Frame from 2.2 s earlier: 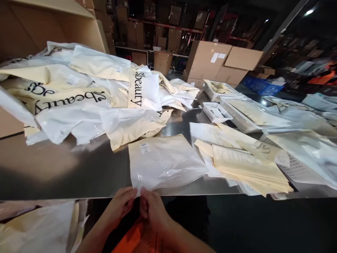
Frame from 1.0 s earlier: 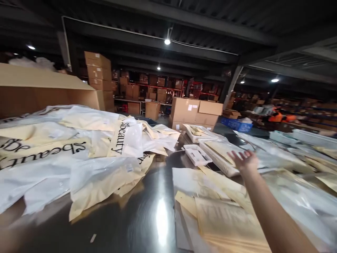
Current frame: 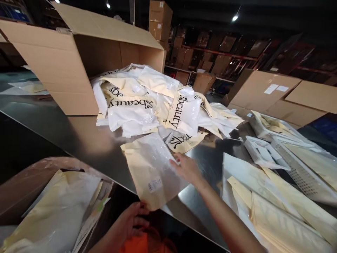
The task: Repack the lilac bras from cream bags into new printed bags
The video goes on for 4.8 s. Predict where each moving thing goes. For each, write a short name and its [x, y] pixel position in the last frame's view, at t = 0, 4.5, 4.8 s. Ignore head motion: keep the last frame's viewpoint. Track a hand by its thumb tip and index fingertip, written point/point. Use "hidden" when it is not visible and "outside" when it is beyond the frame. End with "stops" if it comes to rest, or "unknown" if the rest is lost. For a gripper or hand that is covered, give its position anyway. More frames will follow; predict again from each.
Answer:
cream and frosted Sbeauty bag with label: [154, 170] [177, 175] [177, 175]
left hand: [142, 203]/[143, 207] [93, 217]/[93, 216] [97, 215]/[97, 216]

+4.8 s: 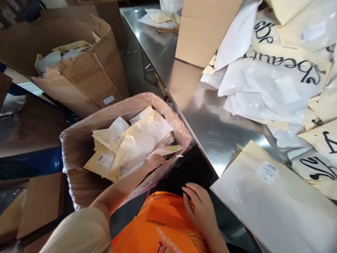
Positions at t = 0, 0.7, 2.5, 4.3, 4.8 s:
cream and frosted Sbeauty bag with label: [274, 204] [274, 204] [250, 200] [260, 207] [264, 210]
clear packet with gold strip: [166, 150] [168, 146] hidden [175, 153] [172, 151]
left hand: [168, 161]/[166, 161] [155, 141]/[152, 144] unknown
right hand: [186, 196]/[182, 189] [165, 182]/[166, 169] [238, 231]/[261, 223] [247, 235]/[269, 228] [248, 237]/[272, 231]

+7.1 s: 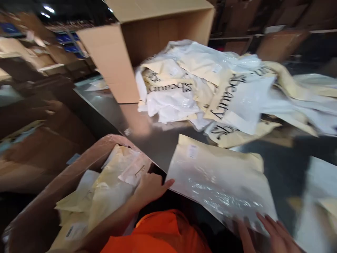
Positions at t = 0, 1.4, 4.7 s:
cream and frosted Sbeauty bag with label: [221, 183] [210, 185] [200, 154]
left hand: [171, 180]/[161, 188] [182, 192]/[182, 195] [181, 174]/[188, 178]

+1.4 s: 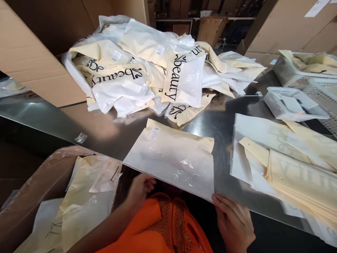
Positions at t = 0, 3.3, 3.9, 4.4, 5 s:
cream and frosted Sbeauty bag with label: [171, 160] [160, 137] [158, 140] [158, 140] [154, 138]
lilac bra: hidden hidden [202, 145] [199, 147] [193, 153]
left hand: [150, 176]/[152, 179] [148, 160]/[155, 162] [189, 163]/[189, 163] unknown

